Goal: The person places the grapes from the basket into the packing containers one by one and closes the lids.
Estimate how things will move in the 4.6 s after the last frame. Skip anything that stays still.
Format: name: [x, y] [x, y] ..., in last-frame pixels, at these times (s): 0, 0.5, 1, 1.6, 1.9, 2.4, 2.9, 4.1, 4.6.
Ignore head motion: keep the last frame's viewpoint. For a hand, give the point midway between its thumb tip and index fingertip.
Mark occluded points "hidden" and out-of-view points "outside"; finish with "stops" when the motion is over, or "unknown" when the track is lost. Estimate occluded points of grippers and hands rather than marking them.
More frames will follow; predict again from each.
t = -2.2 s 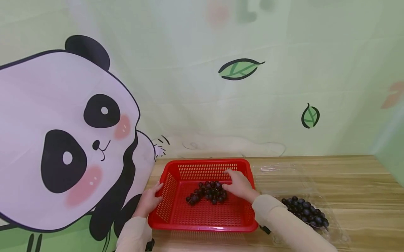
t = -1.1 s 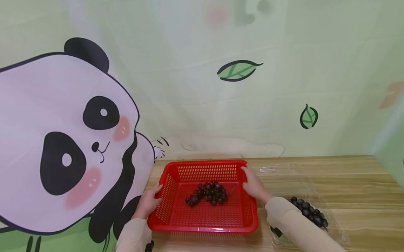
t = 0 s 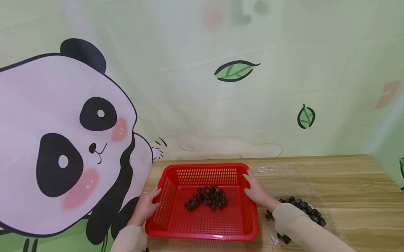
right hand: [239, 176] [240, 179] [242, 182] [242, 182] [239, 177] [220, 171] [210, 178] [210, 187] [209, 188]

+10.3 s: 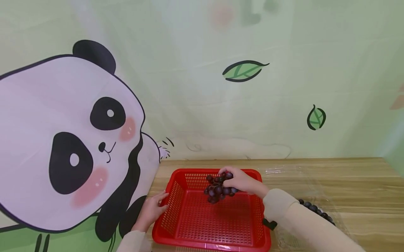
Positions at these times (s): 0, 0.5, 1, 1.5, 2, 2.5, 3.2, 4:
red-purple grape bunch: [220, 188] [231, 185] [245, 178] [262, 176] [285, 178] [297, 185] [300, 200] [298, 210]
right hand: [217, 175] [226, 172] [239, 166] [255, 163] [277, 166] [289, 172] [292, 184] [289, 194]

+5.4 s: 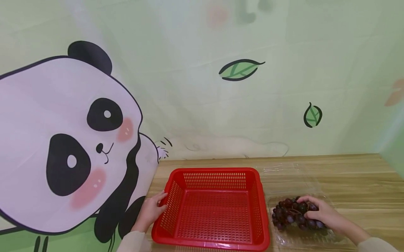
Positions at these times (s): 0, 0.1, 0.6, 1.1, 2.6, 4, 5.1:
red-purple grape bunch: [298, 215] [298, 216] [299, 219] [300, 222] [301, 230] stops
right hand: [289, 200] [290, 201] [293, 203] [295, 206] [299, 212] [300, 213] [305, 209]

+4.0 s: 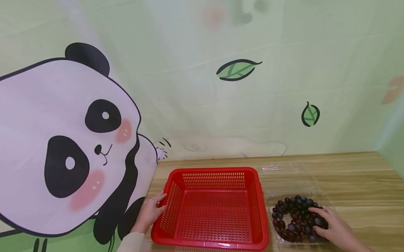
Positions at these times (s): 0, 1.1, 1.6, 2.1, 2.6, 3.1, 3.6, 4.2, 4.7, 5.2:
left hand: [167, 193] [170, 190] [187, 182] [211, 185] [226, 193] [236, 200] [238, 202] [248, 206] [261, 211] [270, 212]
right hand: [299, 211] [303, 208] [308, 206] [308, 205] [311, 203] [313, 201] [318, 200] [320, 201] [322, 203] [323, 204]

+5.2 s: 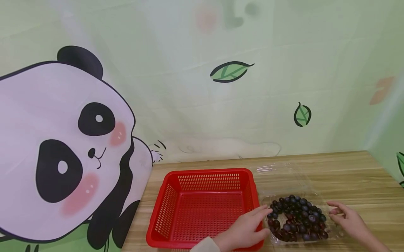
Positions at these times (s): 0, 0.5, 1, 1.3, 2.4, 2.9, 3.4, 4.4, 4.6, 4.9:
left hand: [264, 212] [268, 214] [272, 213] [277, 211] [275, 208] [273, 204] stops

